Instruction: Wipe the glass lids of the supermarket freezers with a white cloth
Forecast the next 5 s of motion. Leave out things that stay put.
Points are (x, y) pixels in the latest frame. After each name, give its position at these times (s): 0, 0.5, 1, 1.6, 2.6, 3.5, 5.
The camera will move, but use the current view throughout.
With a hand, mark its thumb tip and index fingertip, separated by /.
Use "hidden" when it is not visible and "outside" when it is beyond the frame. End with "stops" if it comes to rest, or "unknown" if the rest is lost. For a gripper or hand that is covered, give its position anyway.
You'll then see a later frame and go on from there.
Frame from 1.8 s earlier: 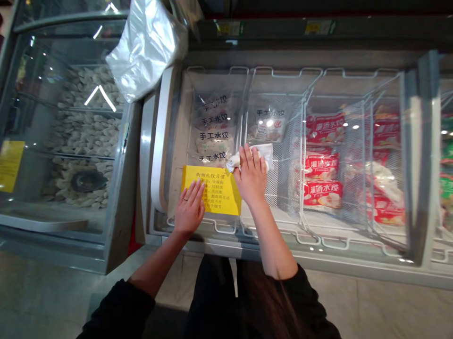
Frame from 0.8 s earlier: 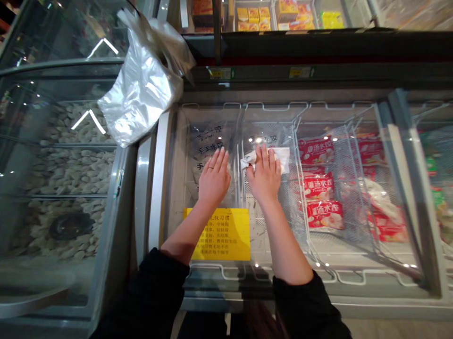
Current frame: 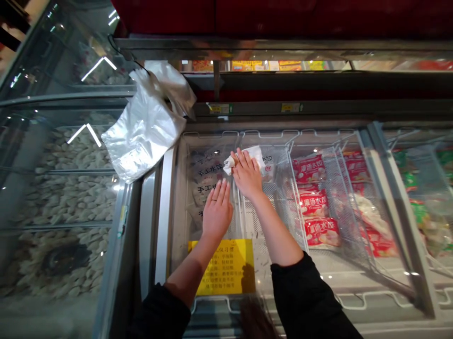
white cloth: (245, 160) (253, 139) (266, 143) (280, 158) (271, 254) (302, 269) (298, 257)
left hand: (226, 202)/(233, 181) (227, 204)/(229, 183) (228, 204)/(231, 182) (227, 201)/(231, 182) (235, 199)/(230, 181) (252, 255)/(246, 234) (253, 256)/(247, 235)
right hand: (234, 168)/(230, 153) (242, 145)/(240, 133) (253, 150)/(252, 136) (268, 163)/(269, 148) (263, 270)/(252, 250) (294, 284)/(283, 261) (293, 276)/(279, 253)

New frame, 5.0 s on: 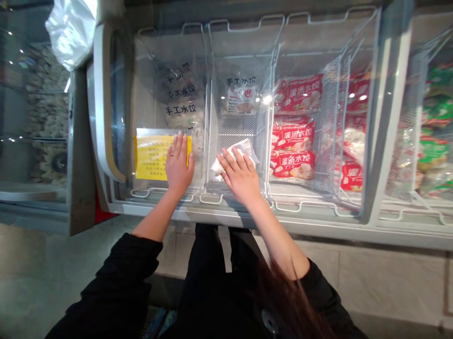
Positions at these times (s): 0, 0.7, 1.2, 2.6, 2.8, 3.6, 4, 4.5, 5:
white cloth: (234, 158) (230, 147) (216, 119) (226, 116) (253, 102) (227, 62) (241, 67) (219, 59) (210, 38)
left hand: (191, 155)/(188, 135) (189, 156)/(187, 139) (189, 157)/(188, 140) (192, 103)/(197, 82) (194, 99)/(196, 81) (194, 101)/(198, 83) (194, 103)/(199, 80) stops
right hand: (225, 172)/(218, 154) (219, 161)/(212, 144) (204, 133)/(200, 115) (214, 132)/(209, 115) (236, 111)/(238, 92) (211, 72)/(214, 57) (226, 80)/(225, 61) (207, 72)/(205, 58) (196, 50)/(195, 37)

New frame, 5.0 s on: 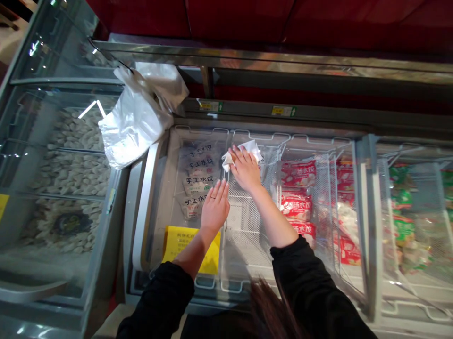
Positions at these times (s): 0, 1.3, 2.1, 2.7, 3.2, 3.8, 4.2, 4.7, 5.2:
white cloth: (242, 155) (266, 159) (267, 207) (260, 230) (272, 238) (271, 280) (278, 291) (283, 298) (293, 296)
left hand: (225, 200)/(232, 183) (226, 200)/(232, 181) (226, 199)/(228, 183) (228, 199)/(232, 181) (226, 196)/(230, 180) (247, 283)/(249, 262) (288, 317)/(294, 294) (289, 319)/(296, 301) (290, 314)/(299, 299)
right hand: (232, 164)/(229, 150) (255, 167)/(253, 153) (258, 220)/(250, 203) (254, 242)/(247, 223) (259, 251)/(255, 232) (264, 292)/(259, 269) (283, 304)/(285, 277) (299, 314)/(295, 284) (313, 317)/(309, 288)

